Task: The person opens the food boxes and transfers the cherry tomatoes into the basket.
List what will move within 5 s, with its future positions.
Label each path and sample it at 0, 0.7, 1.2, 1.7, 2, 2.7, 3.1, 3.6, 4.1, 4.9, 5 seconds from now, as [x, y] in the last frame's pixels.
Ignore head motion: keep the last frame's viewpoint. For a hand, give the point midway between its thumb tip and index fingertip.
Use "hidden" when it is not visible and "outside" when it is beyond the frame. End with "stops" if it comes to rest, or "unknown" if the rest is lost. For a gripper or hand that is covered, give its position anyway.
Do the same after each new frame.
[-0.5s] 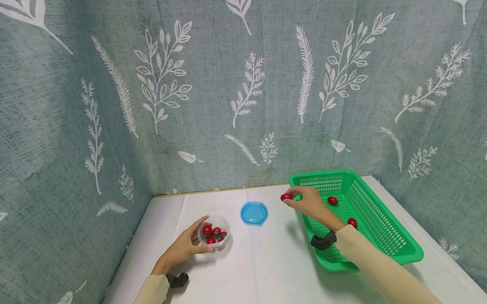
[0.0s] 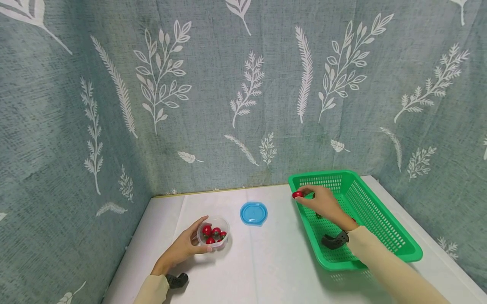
red cherry tomato: [298, 195] [311, 198] [316, 200] [322, 202] [334, 233] stops
right hand: [290, 196] [304, 198] [311, 200] [317, 203] [318, 204] [304, 198] [291, 195] [269, 199] [248, 205] [221, 216] [218, 218]

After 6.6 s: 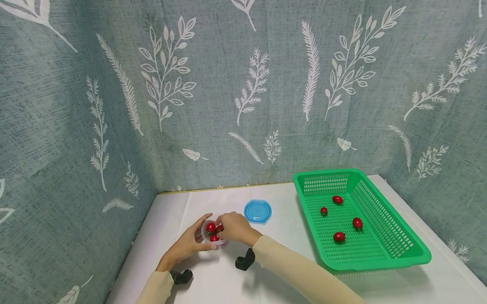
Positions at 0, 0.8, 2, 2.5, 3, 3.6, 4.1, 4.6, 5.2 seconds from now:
red cherry tomato: [220, 228] [218, 229] hidden [219, 227] [223, 222] [234, 215] [250, 209] [266, 203] [291, 198]
right hand: [211, 230] [215, 232] [214, 230] [212, 229] [216, 224] [227, 216] [241, 211] [258, 204] [284, 199]

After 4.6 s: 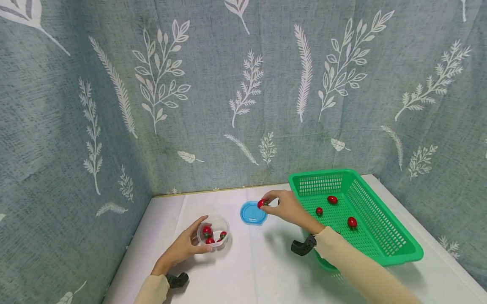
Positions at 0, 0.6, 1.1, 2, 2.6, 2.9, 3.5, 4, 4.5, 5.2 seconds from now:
red cherry tomato: [262, 203] [287, 199] [302, 199] [316, 205] [313, 216] stops
right hand: [254, 205] [279, 200] [295, 199] [310, 204] [307, 202] [296, 199] [269, 202] [251, 205] [236, 213] [218, 225]

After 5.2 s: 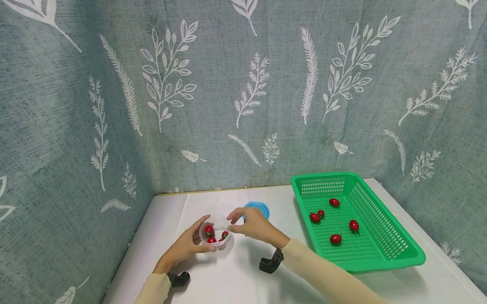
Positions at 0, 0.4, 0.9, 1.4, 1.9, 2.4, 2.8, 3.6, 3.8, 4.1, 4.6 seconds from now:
red cherry tomato: [209, 230] [209, 230] [209, 230] [209, 230] [209, 231] [208, 234] [209, 235] [212, 232] [215, 229] [216, 225] [229, 218]
right hand: [221, 224] [215, 228] [208, 232] [204, 230] [204, 234] [202, 236] [201, 239] [206, 235] [208, 230] [210, 226] [222, 219]

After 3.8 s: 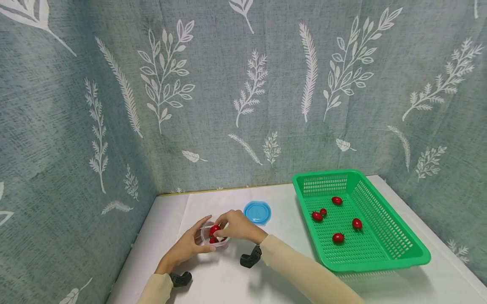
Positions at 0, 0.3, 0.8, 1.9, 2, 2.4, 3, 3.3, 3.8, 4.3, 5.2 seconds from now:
red cherry tomato: [215, 230] [217, 225] [229, 219] [267, 204] [270, 203] [286, 201] [307, 199] [317, 199] [325, 203] [328, 210] [323, 231]
right hand: [208, 231] [211, 227] [222, 220] [259, 205] [263, 204] [278, 203] [299, 200] [309, 199] [316, 203] [320, 210] [297, 205]

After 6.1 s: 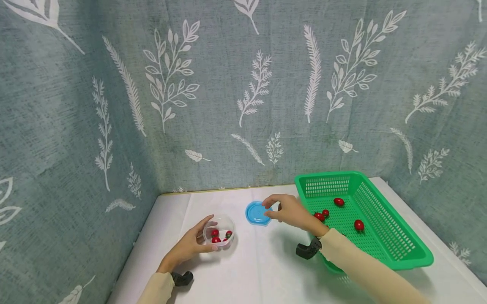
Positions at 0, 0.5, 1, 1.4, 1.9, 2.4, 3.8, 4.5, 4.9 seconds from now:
red cherry tomato: [215, 241] [215, 241] [215, 241] [215, 241] [215, 241] [215, 241] [216, 236] [224, 227] [228, 222]
right hand: [256, 210] [238, 217] [224, 224] [216, 229] [214, 233] [209, 238] [209, 239] [217, 228] [220, 223]

